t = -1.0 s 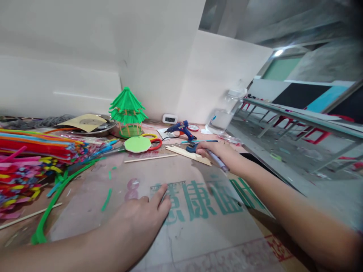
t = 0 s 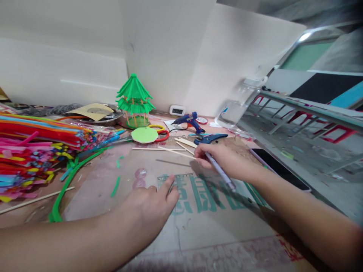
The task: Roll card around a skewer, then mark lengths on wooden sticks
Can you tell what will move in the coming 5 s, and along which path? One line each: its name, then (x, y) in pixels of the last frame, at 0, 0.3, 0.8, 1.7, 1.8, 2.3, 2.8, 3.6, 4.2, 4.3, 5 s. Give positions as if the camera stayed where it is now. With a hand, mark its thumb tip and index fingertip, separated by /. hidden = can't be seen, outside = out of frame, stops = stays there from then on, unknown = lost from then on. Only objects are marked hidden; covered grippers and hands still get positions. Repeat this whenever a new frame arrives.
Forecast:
purple pen: (220, 171) (203, 179) (211, 181) (233, 172) (228, 171) (207, 171) (209, 170) (200, 176) (194, 181) stops
thin wooden stick: (179, 153) (167, 171) (167, 161) (178, 135) (181, 143) (175, 158) (170, 151) (180, 167) (174, 172) stops
left hand: (155, 199)/(174, 191) (155, 201)/(173, 192) (153, 199)/(173, 189) (166, 155)/(175, 156) (166, 156)/(175, 155) (166, 148)/(172, 150) (157, 130)/(165, 151) (166, 200)/(171, 192) (169, 208)/(173, 194) (168, 206)/(175, 194) (168, 205)/(174, 188)
right hand: (200, 160)/(199, 162) (184, 169)/(185, 170) (188, 165)/(188, 167) (212, 142)/(203, 146) unknown

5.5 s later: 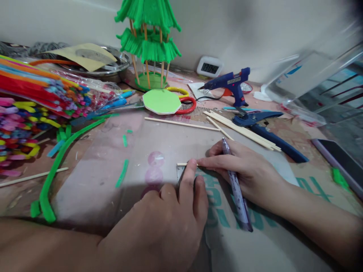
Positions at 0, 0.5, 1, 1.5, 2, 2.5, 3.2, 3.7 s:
purple pen: (237, 185) (236, 185) (236, 186) (236, 186) (263, 185) (260, 182) (355, 182) (317, 176)
thin wooden stick: (199, 164) (199, 164) (198, 164) (198, 165) (213, 165) (216, 164) (214, 164) (213, 164)
left hand: (186, 213)/(202, 182) (183, 212)/(203, 184) (185, 209)/(200, 180) (187, 207)/(199, 181) (173, 205)/(197, 180) (166, 203)/(199, 179) (161, 198)/(195, 181) (158, 202)/(195, 182)
right hand: (210, 168)/(195, 165) (211, 168)/(196, 166) (210, 167)/(195, 166) (208, 169)/(196, 167) (232, 165)/(222, 167) (237, 164)/(227, 168) (260, 149)/(229, 159) (230, 156)/(249, 167)

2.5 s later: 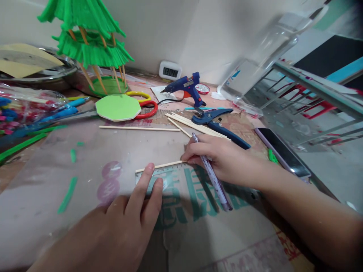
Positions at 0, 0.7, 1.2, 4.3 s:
purple pen: (212, 173) (258, 163) (243, 161) (241, 161)
left hand: (127, 214)/(160, 181) (121, 210)/(159, 183) (121, 215)/(160, 185) (119, 224)/(159, 185)
right hand: (194, 160)/(186, 165) (195, 146)/(180, 158) (184, 154)/(200, 162) (185, 155)/(199, 162)

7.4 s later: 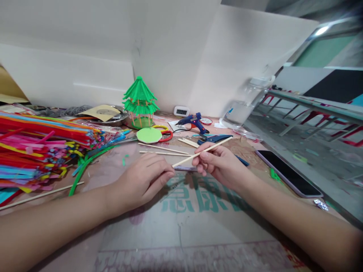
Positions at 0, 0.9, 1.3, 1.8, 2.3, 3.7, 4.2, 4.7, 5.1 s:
purple pen: (188, 168) (188, 168) (188, 168) (188, 168) (188, 168) (207, 180) (207, 182) (209, 183) (210, 183)
thin wooden stick: (202, 152) (194, 148) (180, 148) (180, 163) (186, 159) (177, 170) stops
left hand: (170, 173)/(171, 177) (166, 160)/(156, 173) (157, 147)/(151, 162) (166, 164)/(168, 156) (161, 162)/(164, 164) (163, 200)/(173, 191) (161, 202)/(168, 191) (157, 196)/(169, 182) (159, 195)/(170, 183)
right hand: (200, 154)/(198, 153) (210, 135)/(210, 141) (200, 145)/(201, 148) (191, 159)/(191, 163) (201, 169)/(202, 168) (186, 167)/(180, 166) (185, 168)/(180, 172) stops

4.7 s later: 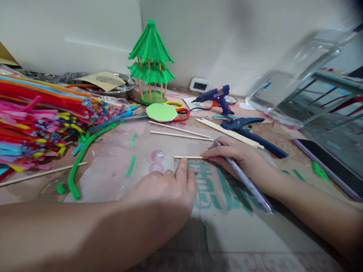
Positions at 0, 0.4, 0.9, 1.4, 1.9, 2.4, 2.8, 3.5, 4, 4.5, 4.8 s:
purple pen: (243, 177) (244, 177) (240, 176) (243, 175) (243, 174) (240, 171) (248, 170) (278, 150) (278, 151) (276, 154) (278, 155)
left hand: (174, 187)/(187, 170) (177, 186)/(188, 171) (181, 187)/(186, 172) (183, 192)/(190, 173) (177, 189)/(189, 174) (175, 188)/(189, 174) (171, 188)/(189, 175) (155, 196)/(191, 175) (156, 198)/(191, 175) (155, 195)/(193, 174) (154, 196)/(192, 178)
right hand: (209, 157)/(201, 159) (211, 158)/(202, 160) (211, 158)/(202, 159) (212, 159)/(202, 160) (213, 159)/(202, 160) (214, 158)/(201, 159) (214, 158)/(204, 156) (216, 150)/(232, 158) (215, 150)/(231, 158) (213, 151)/(230, 159) (212, 151)/(230, 160)

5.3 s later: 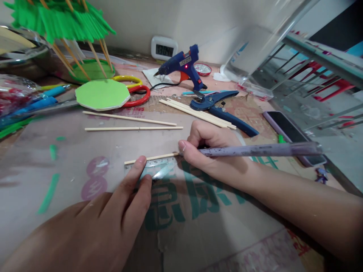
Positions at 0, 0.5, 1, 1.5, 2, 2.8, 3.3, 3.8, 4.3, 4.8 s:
purple pen: (252, 151) (250, 152) (251, 151) (251, 150) (264, 159) (203, 143) (234, 109) (221, 134) (313, 144) (267, 126)
thin wooden stick: (171, 155) (171, 155) (171, 155) (171, 154) (173, 153) (137, 128) (136, 131) stops
thin wooden stick: hidden hidden hidden hidden hidden hidden hidden (192, 117) (260, 87) (198, 120)
left hand: (105, 217)/(151, 182) (105, 216)/(151, 183) (105, 217)/(151, 183) (106, 215)/(151, 182) (116, 214)/(152, 177) (111, 205)/(151, 174) (111, 204)/(151, 174) (110, 206)/(153, 173) (109, 205)/(152, 173) (123, 199)/(153, 172)
right hand: (173, 147)/(196, 154) (173, 147)/(195, 155) (176, 145)/(197, 155) (176, 144)/(196, 154) (187, 135)/(188, 142) (177, 126)/(173, 128) (196, 88)/(193, 102) (205, 122)/(204, 124) (209, 119)/(221, 116) (211, 96)/(213, 109)

